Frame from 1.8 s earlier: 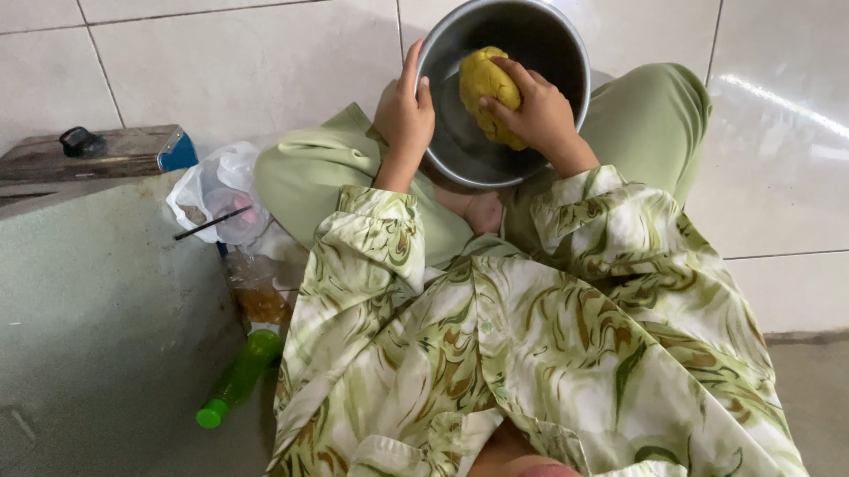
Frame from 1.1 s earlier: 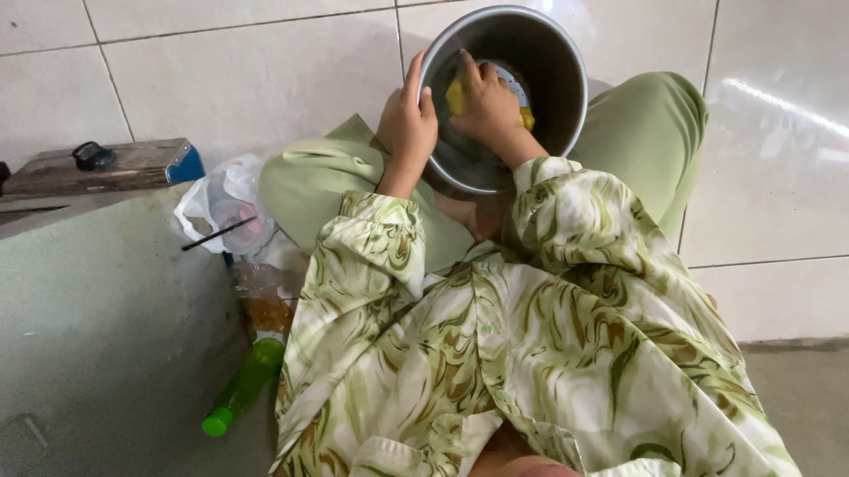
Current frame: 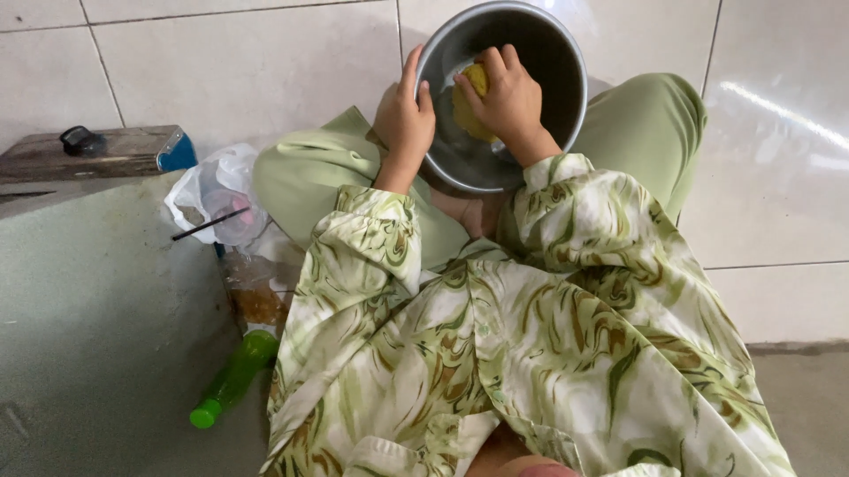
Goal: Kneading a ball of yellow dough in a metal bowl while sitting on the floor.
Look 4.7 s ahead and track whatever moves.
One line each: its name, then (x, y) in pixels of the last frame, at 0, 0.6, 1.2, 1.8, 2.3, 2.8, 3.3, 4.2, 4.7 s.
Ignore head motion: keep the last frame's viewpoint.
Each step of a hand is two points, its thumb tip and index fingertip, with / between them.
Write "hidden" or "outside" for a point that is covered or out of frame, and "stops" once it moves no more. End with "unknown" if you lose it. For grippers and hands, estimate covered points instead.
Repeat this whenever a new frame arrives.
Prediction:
yellow dough ball: (483, 101) (483, 114) (481, 138) (485, 129) (494, 124) (477, 114) (484, 101) (479, 107) (473, 103)
right hand: (459, 75)/(480, 63) (464, 122)/(480, 92) (465, 150)/(461, 105) (469, 163)/(476, 103) (480, 140)/(479, 87) (456, 136)/(484, 80) (477, 124)/(481, 71) (471, 124)/(486, 67) (450, 139)/(458, 80)

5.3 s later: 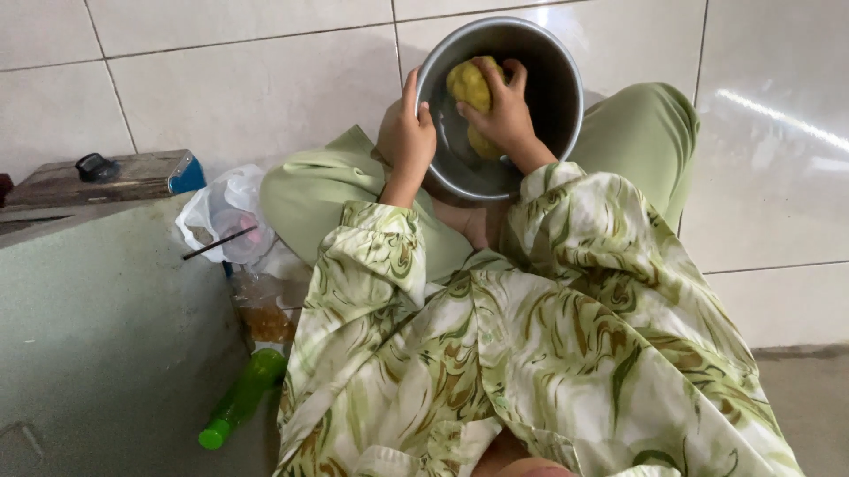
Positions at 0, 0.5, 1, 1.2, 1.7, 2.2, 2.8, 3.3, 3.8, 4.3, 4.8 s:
yellow dough ball: (478, 102) (492, 115) (487, 134) (484, 133) (494, 131) (485, 138) (488, 132) (478, 134) (485, 147) (482, 122) (472, 109)
right hand: (465, 110)/(477, 61) (483, 144)/(517, 76) (474, 150)/(477, 104) (472, 132)/(480, 97) (483, 162)/(498, 123) (462, 143)/(473, 130) (483, 144)/(494, 127) (456, 121)/(464, 109) (463, 151)/(472, 107) (476, 151)/(477, 94) (469, 125)/(473, 73)

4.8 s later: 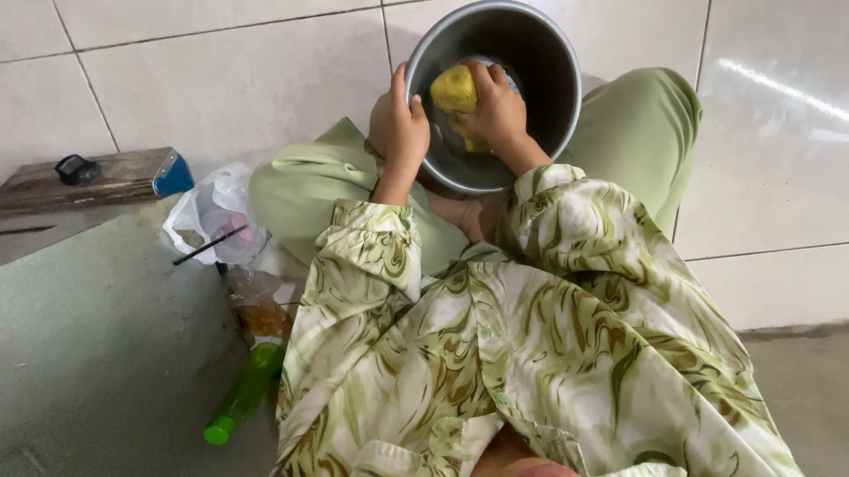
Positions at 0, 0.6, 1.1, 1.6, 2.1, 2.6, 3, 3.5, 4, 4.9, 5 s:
yellow dough ball: (466, 101) (476, 116) (472, 106) (481, 101) (480, 110) (481, 91) (472, 110) (478, 109) (466, 116) (473, 96) (474, 110)
right hand: (463, 117)/(465, 63) (463, 159)/(453, 127) (461, 143)/(441, 77) (492, 114)/(487, 57) (466, 132)/(456, 101) (486, 134)/(473, 108) (458, 151)/(478, 76) (470, 132)/(477, 62) (444, 146)/(455, 90) (474, 128)/(464, 86) (476, 141)/(465, 110)

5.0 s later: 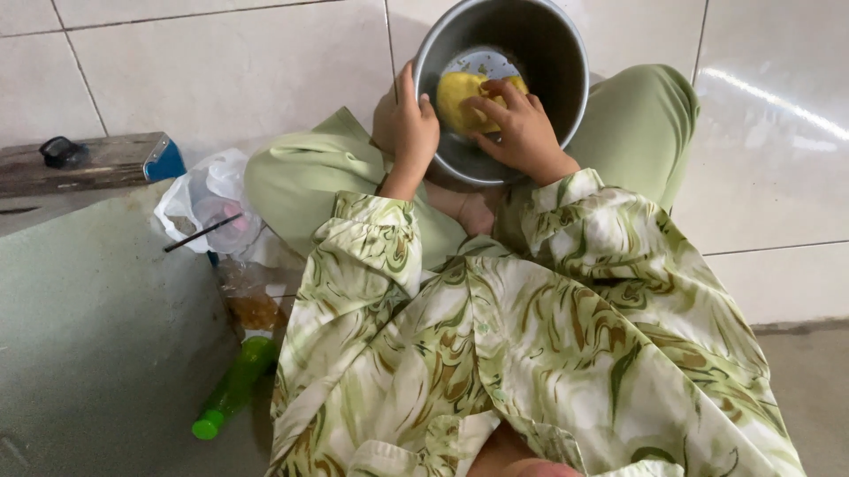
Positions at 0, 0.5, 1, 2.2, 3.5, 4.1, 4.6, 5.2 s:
yellow dough ball: (478, 102) (464, 80) (475, 77) (486, 128) (478, 107) (485, 92) (487, 85) (500, 101)
metal bowl: (500, 90) (497, 89) (496, 91) (491, 98) (485, 96) (484, 93) (482, 100) (485, 101)
left hand: (424, 102)/(412, 59) (420, 101)/(405, 61) (418, 103)/(405, 59) (493, 155)/(515, 93) (516, 122)/(510, 63) (472, 114)/(492, 59) (499, 63)/(479, 51) (496, 120)/(490, 62)
right hand: (478, 134)/(469, 101) (460, 102)/(460, 46) (487, 105)/(473, 45) (559, 61)/(562, 30) (555, 57)/(558, 21) stops

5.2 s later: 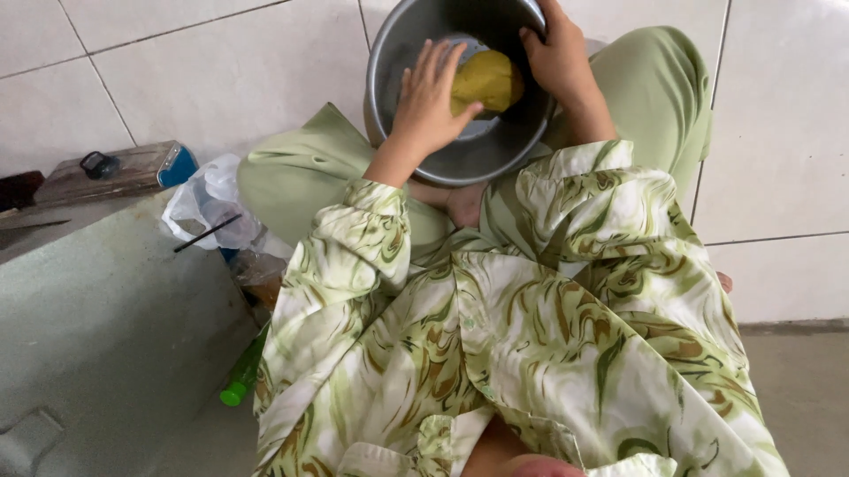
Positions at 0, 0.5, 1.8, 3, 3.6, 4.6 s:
yellow dough ball: (479, 85) (484, 72) (451, 83) (456, 91) (451, 89) (463, 85)
left hand: (478, 105)/(463, 45) (496, 84)/(477, 37) (448, 106)/(474, 64) (471, 111)/(453, 66) (445, 111)/(418, 68) (480, 115)/(461, 49)

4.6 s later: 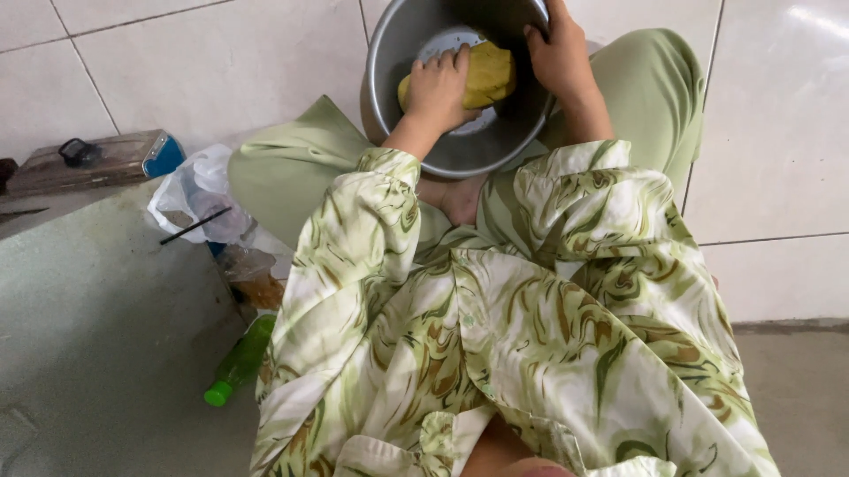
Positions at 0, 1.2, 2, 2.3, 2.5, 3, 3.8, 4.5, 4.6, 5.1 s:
yellow dough ball: (460, 80) (460, 91) (473, 83) (474, 80) (470, 81) (462, 90) (464, 91) (469, 94) (470, 87) (451, 51)
metal bowl: (460, 80) (461, 82) (463, 82) (463, 78) (466, 72) (466, 87) (474, 78) (476, 73) (479, 70) (472, 63)
left hand: (477, 110)/(460, 43) (485, 103)/(499, 57) (452, 116)/(454, 58) (431, 95)/(454, 63) (447, 116)/(460, 69) (387, 68)/(375, 24) (388, 75)/(381, 19) (390, 78)/(385, 18) (390, 75)/(385, 15) (383, 75)/(374, 14)
right hand: (533, 33)/outside (533, 37)/outside (533, 35)/outside (534, 37)/(534, 3) (537, 20)/outside (438, 124)/(426, 62) (441, 111)/(422, 49) (445, 126)/(420, 70) (447, 120)/(422, 54) (450, 87)/outside

